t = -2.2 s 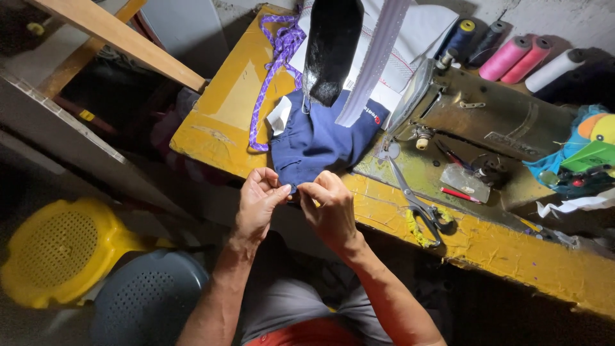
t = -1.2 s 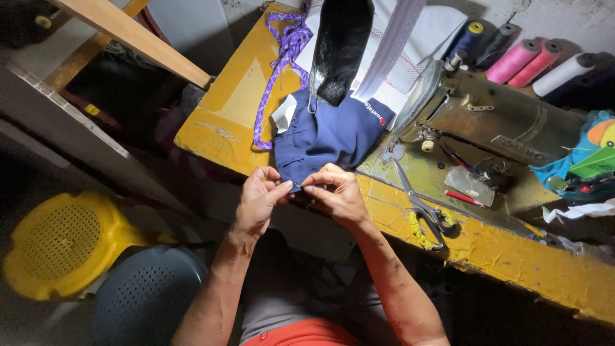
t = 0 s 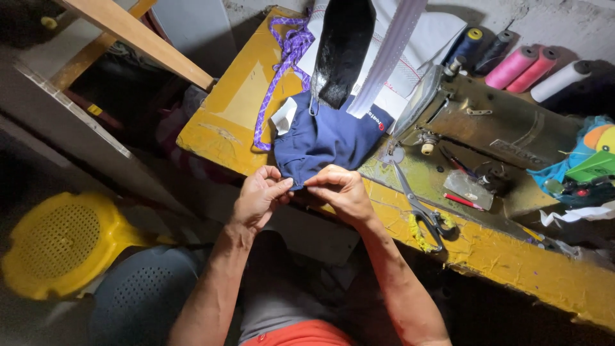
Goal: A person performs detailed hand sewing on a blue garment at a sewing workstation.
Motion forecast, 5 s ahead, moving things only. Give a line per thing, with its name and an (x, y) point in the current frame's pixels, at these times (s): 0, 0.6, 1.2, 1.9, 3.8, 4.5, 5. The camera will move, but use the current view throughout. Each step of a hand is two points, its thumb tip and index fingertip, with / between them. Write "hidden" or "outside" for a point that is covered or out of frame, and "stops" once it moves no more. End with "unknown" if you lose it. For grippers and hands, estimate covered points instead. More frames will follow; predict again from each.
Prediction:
navy blue garment: (327, 139) (327, 139) (324, 141) (325, 142) (306, 148) (322, 144) (320, 144)
sewing needle with thread: (302, 185) (311, 213) (324, 256) (451, 194) (397, 223) hidden hidden
left hand: (292, 178)/(279, 174) (292, 182)/(280, 179) (283, 187)/(271, 187) (288, 192)/(274, 186) (284, 314)/(319, 304) (289, 194)/(286, 206) (288, 198)/(284, 201)
right hand: (305, 191)/(305, 184) (296, 188)/(295, 190) (337, 262)/(336, 259) (454, 203)/(447, 196) (382, 230)/(385, 225) outside (262, 316)/(262, 317)

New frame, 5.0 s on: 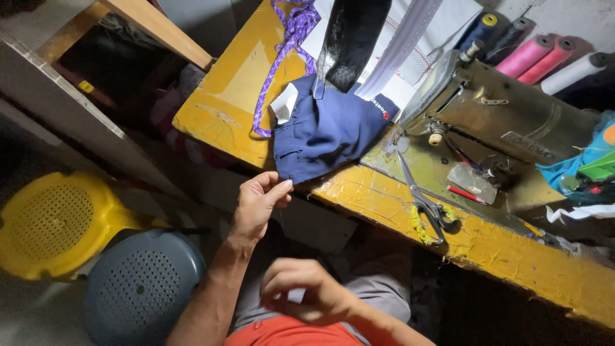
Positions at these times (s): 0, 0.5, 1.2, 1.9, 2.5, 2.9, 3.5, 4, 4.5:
sewing needle with thread: hidden (288, 173) (288, 174) (287, 170) (295, 164) (297, 162) (300, 151) (359, 153) (429, 156)
left hand: (291, 183)/(287, 185) (278, 175)/(281, 175) (278, 173)/(280, 175) (280, 168)/(279, 176) (288, 161)/(284, 170) (291, 159)/(284, 166) (289, 158)/(286, 162) (285, 159)/(285, 163) (277, 160)/(277, 166)
right hand: (266, 301)/(265, 302) (295, 175)/(292, 175) (296, 178)/(292, 177) (296, 168)/(295, 172) (298, 167)/(298, 164) (296, 167)/(297, 162) (303, 160)/(299, 152) (305, 170)/(297, 176) (429, 163)/(421, 157)

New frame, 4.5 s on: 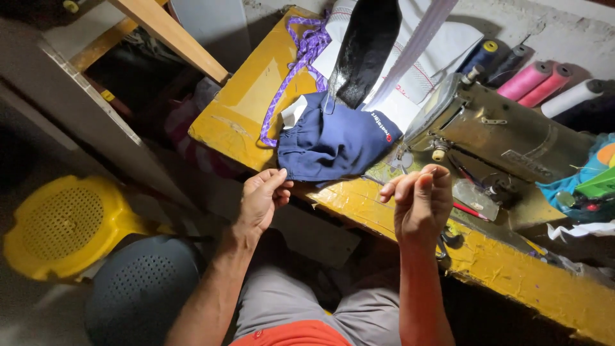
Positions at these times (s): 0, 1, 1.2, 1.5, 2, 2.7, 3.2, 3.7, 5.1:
sewing needle with thread: (431, 171) (446, 163) (450, 166) (420, 167) (369, 168) (296, 169) (294, 172) (298, 172) (305, 166)
left hand: (286, 171)/(285, 177) (291, 170)/(289, 177) (291, 169)/(289, 175) (293, 168)/(289, 175) (293, 170)/(293, 170) (283, 163)/(287, 168) (285, 162)/(289, 170) (290, 166)/(291, 175) (301, 166)/(298, 172)
right hand: (432, 178)/(424, 173) (448, 165)/(440, 166) (450, 169)/(444, 170) (346, 285)/(350, 290) (273, 268)/(265, 259) (305, 173)/(304, 176) (302, 172)/(303, 174) (304, 170)/(304, 170) (309, 170)/(305, 166)

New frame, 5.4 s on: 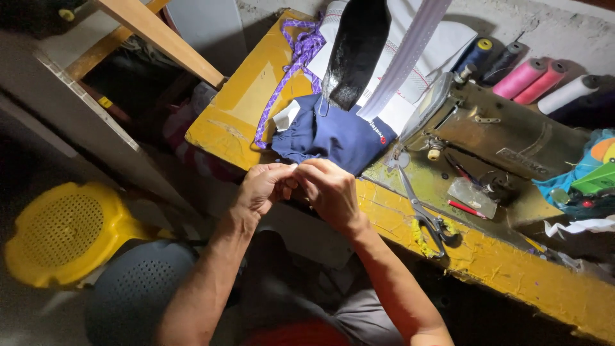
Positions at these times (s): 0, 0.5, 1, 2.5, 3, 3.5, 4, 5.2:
navy blue garment: (329, 135) (327, 142) (326, 142) (317, 134) (339, 166) (330, 167) (336, 165) (326, 167)
sewing needle with thread: (325, 168) (372, 170) (425, 172) hidden (318, 161) (310, 156) hidden (309, 143)
left hand: (294, 167)/(295, 171) (281, 168)/(282, 172) (279, 171)/(280, 178) (261, 107)/(264, 109) (314, 136)/(315, 127) (305, 144)/(299, 129) (304, 144)/(295, 135) (296, 136)/(288, 127)
right hand: (298, 171)/(294, 174) (377, 210)/(374, 206) (427, 173)/(423, 171) (304, 162)/(309, 164) (320, 165)/(322, 167) (312, 158)/(315, 159) (296, 157)/(297, 159) (318, 143)/(316, 146)

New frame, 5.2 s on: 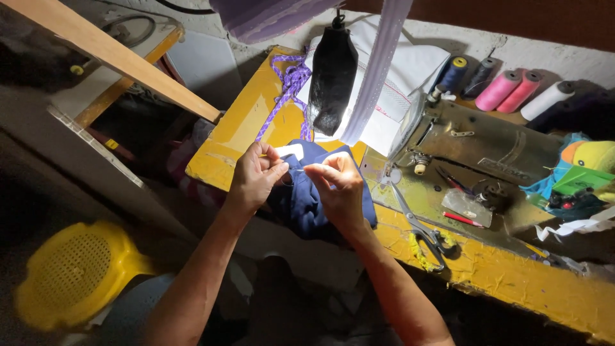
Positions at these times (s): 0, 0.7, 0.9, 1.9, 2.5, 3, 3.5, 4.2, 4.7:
sewing needle with thread: (300, 169) (297, 169) (296, 170) (299, 176) (299, 170) (344, 168) (397, 166) (404, 144) hidden
left hand: (288, 163)/(279, 155) (291, 164)/(279, 157) (290, 166)/(279, 159) (289, 167)/(278, 162) (296, 169)/(283, 162) (282, 168)/(283, 159) (275, 170)/(273, 160) (269, 174)/(259, 167) (267, 172)/(272, 169)
right hand: (308, 168)/(306, 171) (305, 168)/(304, 171) (303, 170)/(302, 171) (297, 178)/(299, 172) (299, 175)/(299, 165) (352, 175)/(342, 182) (398, 172)/(392, 167) (407, 146)/(400, 146) (276, 288)/(268, 293)

